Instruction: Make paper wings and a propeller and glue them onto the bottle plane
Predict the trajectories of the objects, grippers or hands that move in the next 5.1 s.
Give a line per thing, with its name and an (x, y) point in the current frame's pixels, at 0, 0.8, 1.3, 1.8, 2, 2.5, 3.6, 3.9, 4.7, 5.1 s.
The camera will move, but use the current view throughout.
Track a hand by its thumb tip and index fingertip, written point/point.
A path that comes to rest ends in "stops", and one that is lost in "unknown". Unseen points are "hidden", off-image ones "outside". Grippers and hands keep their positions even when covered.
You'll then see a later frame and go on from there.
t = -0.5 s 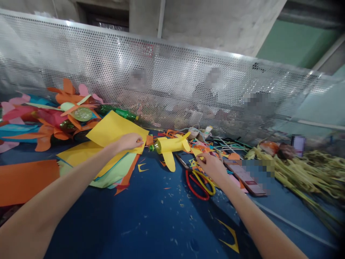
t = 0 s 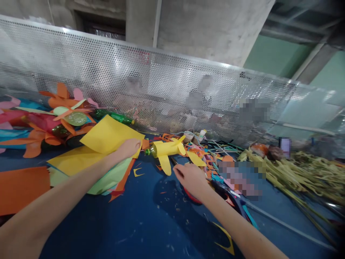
small yellow paper piece: (196, 159) (196, 159) (192, 156) (188, 153) (166, 156) (167, 166) (166, 176) (166, 172) (166, 171) (164, 169)
left hand: (142, 148)/(143, 143) (141, 146)/(139, 145) (139, 144)/(142, 140) (143, 141)/(144, 139) (154, 140)/(161, 149) (167, 165)/(167, 161) (166, 168)/(169, 169) (165, 170)/(165, 162) stops
right hand: (177, 168)/(177, 171) (170, 174)/(172, 176) (191, 166)/(191, 168) (192, 157)/(188, 155) (181, 168)/(173, 161) (180, 177)/(171, 164) (176, 189)/(171, 183) (179, 184)/(175, 179) (177, 185)/(175, 181) (177, 180)/(176, 180)

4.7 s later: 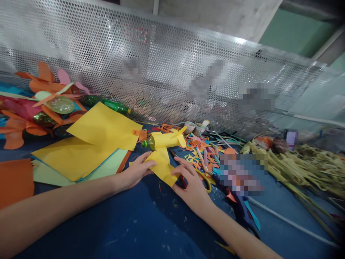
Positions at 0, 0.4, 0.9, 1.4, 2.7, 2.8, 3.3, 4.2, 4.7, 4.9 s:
left hand: (159, 164)/(160, 156) (159, 166)/(161, 156) (159, 168)/(156, 158) (161, 163)/(166, 165) (164, 169)/(163, 160) (164, 169)/(163, 159) (164, 170)/(162, 159) (166, 176)/(166, 168) (165, 174)/(164, 170) (165, 174)/(164, 169)
right hand: (176, 182)/(173, 178) (175, 176)/(175, 177) (181, 174)/(179, 169) (176, 173)/(178, 172) (178, 170)/(184, 166) (177, 169)/(184, 166) (178, 169)/(184, 166) (177, 171)/(183, 167) (174, 173)/(177, 170) (175, 171)/(178, 174)

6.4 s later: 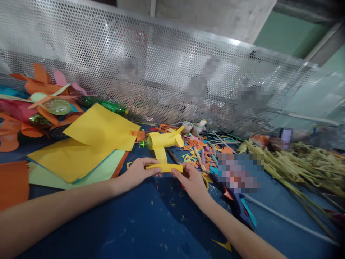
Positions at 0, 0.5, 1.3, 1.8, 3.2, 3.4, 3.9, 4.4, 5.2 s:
left hand: (162, 170)/(163, 168) (162, 169)/(161, 168) (165, 179)/(165, 180) (165, 177)/(164, 180) (161, 166)/(162, 163) (160, 164)/(161, 162) (160, 175)/(164, 165) (159, 176)/(165, 171) (164, 176)/(165, 183)
right hand: (173, 169)/(181, 172) (174, 167)/(178, 171) (173, 168)/(179, 172) (174, 167)/(176, 170) (179, 163)/(183, 165) (178, 164)/(182, 165) (173, 172)/(174, 165) (170, 175)/(170, 169) (172, 170)/(171, 169)

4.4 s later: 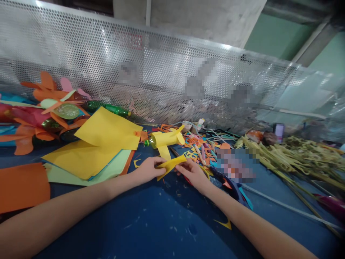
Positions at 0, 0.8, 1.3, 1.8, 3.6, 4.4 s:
small yellow paper piece: (171, 165) (175, 162) (174, 165) (174, 166) hidden (184, 140)
light green paper sheet: (112, 167) (112, 167) (112, 167) (112, 167) (112, 167) (105, 174)
large yellow paper sheet: (84, 158) (84, 158) (84, 158) (84, 158) (74, 155) (69, 152)
left hand: (165, 170)/(170, 165) (170, 169)/(171, 175) (169, 164)/(171, 175) (168, 170)/(169, 169) (114, 160)/(116, 149) (117, 151)/(117, 149)

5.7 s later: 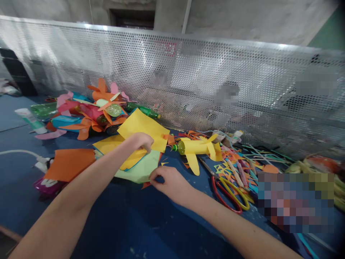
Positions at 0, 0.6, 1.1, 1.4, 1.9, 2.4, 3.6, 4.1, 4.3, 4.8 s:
light green paper sheet: (139, 169) (140, 189) (145, 203) (145, 202) (141, 201) (164, 196) (189, 162) (188, 158) (187, 161) (187, 162)
left hand: (148, 155)/(149, 151) (153, 154)/(154, 149) (164, 163)/(168, 153) (163, 163)/(165, 158) (164, 163)/(168, 157) (181, 143)/(181, 143) (190, 201)/(184, 198) (173, 178)/(161, 171) (171, 180)/(160, 171) (167, 182)/(163, 180)
right hand: (154, 182)/(150, 184) (178, 215)/(166, 211) (187, 225)/(185, 249) (181, 236)/(183, 235) outside/(175, 226) (199, 202)/(190, 188) (215, 210)/(210, 208) (213, 190)/(216, 195) (210, 193)/(217, 195) (211, 193)/(216, 194)

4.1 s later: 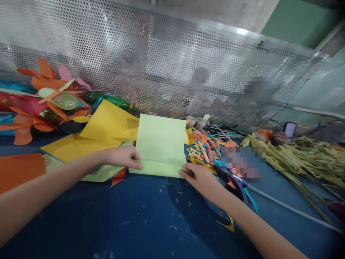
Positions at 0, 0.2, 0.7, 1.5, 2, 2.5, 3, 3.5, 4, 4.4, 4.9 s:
left hand: (143, 169)/(129, 165) (140, 172)/(128, 165) (137, 175)/(134, 173) (137, 175)/(139, 170) (168, 223)/(176, 190) (168, 224)/(175, 190) (168, 224)/(176, 190) (169, 226)/(176, 190) (164, 220)/(146, 183) (158, 202)/(138, 180) (158, 214)/(158, 179)

